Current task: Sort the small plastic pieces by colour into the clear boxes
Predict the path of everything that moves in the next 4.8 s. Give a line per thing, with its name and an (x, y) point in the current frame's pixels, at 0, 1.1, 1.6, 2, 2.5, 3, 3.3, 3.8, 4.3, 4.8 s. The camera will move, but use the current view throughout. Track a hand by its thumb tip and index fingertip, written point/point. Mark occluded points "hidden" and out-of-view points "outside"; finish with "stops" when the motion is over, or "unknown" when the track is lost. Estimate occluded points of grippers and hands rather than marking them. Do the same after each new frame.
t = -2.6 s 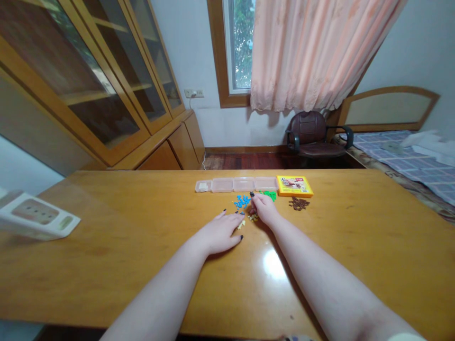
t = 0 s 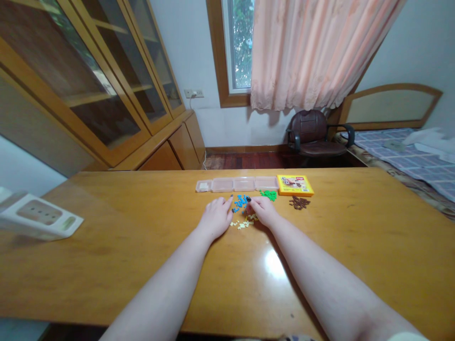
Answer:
bunch of cream plastic pieces: (244, 223) (244, 223) (244, 223) (244, 223) (244, 223) (247, 223) (253, 221) (254, 224) (252, 225) (249, 226)
left hand: (231, 212)/(234, 199) (238, 216)/(241, 204) (239, 214)/(240, 201) (236, 212)/(237, 207) (233, 214)/(233, 212) (249, 228)/(241, 208) (259, 234)/(258, 213) (249, 223)/(254, 210) (249, 227)/(255, 216) (245, 219)/(248, 209)
right hand: (249, 201)/(248, 213) (244, 202)/(245, 210) (250, 196)/(250, 206) (251, 195)/(250, 205) (246, 199)/(244, 206) (253, 191)/(246, 195) (265, 186)/(257, 191) (270, 184)/(262, 191) (272, 194)/(267, 200) (259, 223)/(254, 215)

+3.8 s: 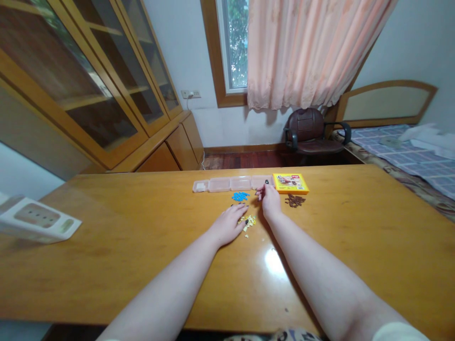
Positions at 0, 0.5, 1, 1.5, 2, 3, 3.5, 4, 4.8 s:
bunch of cream plastic pieces: (249, 223) (248, 223) (245, 223) (245, 223) (245, 223) hidden hidden (212, 206) (212, 201)
left hand: (245, 222)/(250, 209) (245, 226)/(251, 214) (242, 218)/(245, 208) (242, 217)/(245, 208) (242, 218)/(245, 207) (261, 237)/(262, 217) (233, 219)/(228, 203) (211, 197)/(210, 184) (206, 205)/(207, 204)
right hand: (265, 183)/(258, 190) (267, 193)/(263, 199) (255, 221)/(250, 213) (254, 221)/(251, 211) (250, 223)/(249, 211) (266, 206)/(265, 199) (262, 211)/(260, 205) (226, 197)/(224, 202) (216, 207)/(215, 207)

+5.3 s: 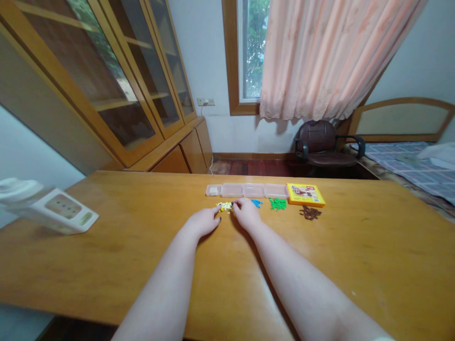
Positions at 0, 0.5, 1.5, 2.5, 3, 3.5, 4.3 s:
bunch of bright yellow plastic pieces: (223, 209) (224, 211) (214, 210) (210, 204) stops
left hand: (219, 219)/(222, 207) (221, 220)/(223, 212) (216, 221)/(208, 208) (211, 217)/(207, 206) (207, 212)/(208, 202) (211, 216)/(210, 213) (217, 215)/(220, 208)
right hand: (234, 204)/(232, 205) (237, 199)/(234, 207) (224, 217)/(227, 223) (228, 212)/(225, 210) (227, 211)/(225, 211) (227, 210)/(226, 212) (232, 212)/(227, 210)

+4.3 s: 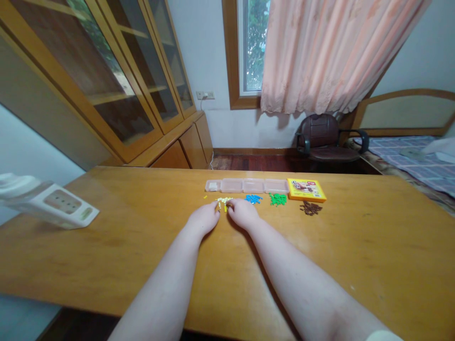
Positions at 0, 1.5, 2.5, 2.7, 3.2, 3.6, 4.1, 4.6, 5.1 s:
left hand: (216, 211)/(219, 203) (211, 212)/(211, 199) (219, 211)/(225, 203) (219, 212)/(225, 203) (218, 212)/(224, 206) (223, 221)/(226, 216) (220, 225)/(221, 216) (217, 223)/(216, 213) (218, 224)/(220, 213)
right hand: (231, 208)/(226, 205) (234, 205)/(231, 203) (232, 204)/(231, 199) (235, 202)/(234, 198) (235, 205)/(232, 203) (234, 206)/(235, 209) (229, 216)/(222, 215) (229, 214)/(223, 213) (228, 218)/(222, 218)

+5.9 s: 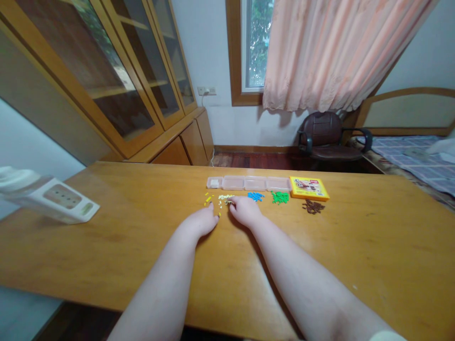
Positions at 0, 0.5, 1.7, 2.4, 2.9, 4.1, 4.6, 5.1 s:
left hand: (217, 217)/(213, 204) (226, 227)/(223, 217) (224, 205)/(230, 199) (222, 202)/(226, 196) stops
right hand: (232, 205)/(227, 202) (224, 214)/(217, 204) (235, 202)/(233, 200) stops

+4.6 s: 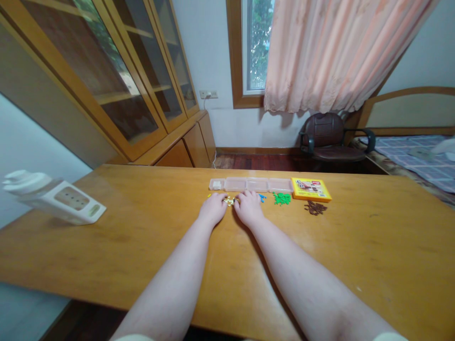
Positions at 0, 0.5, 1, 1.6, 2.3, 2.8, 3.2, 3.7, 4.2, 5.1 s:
left hand: (224, 201)/(228, 196) (224, 201)/(227, 196) (223, 201)/(227, 197) (222, 209)/(223, 199) (228, 205)/(231, 198) (226, 202)/(224, 195) (222, 211)/(220, 200) (234, 211)/(229, 198) (241, 211)/(234, 196) (245, 218)/(231, 201)
right hand: (237, 200)/(236, 199) (237, 200)/(236, 199) (237, 200)/(236, 200) (239, 201)/(238, 198) (240, 201)/(239, 200) (239, 200)/(237, 198) (238, 201)/(236, 202) (248, 189)/(243, 188) (246, 187)/(241, 190) (251, 186)/(245, 190)

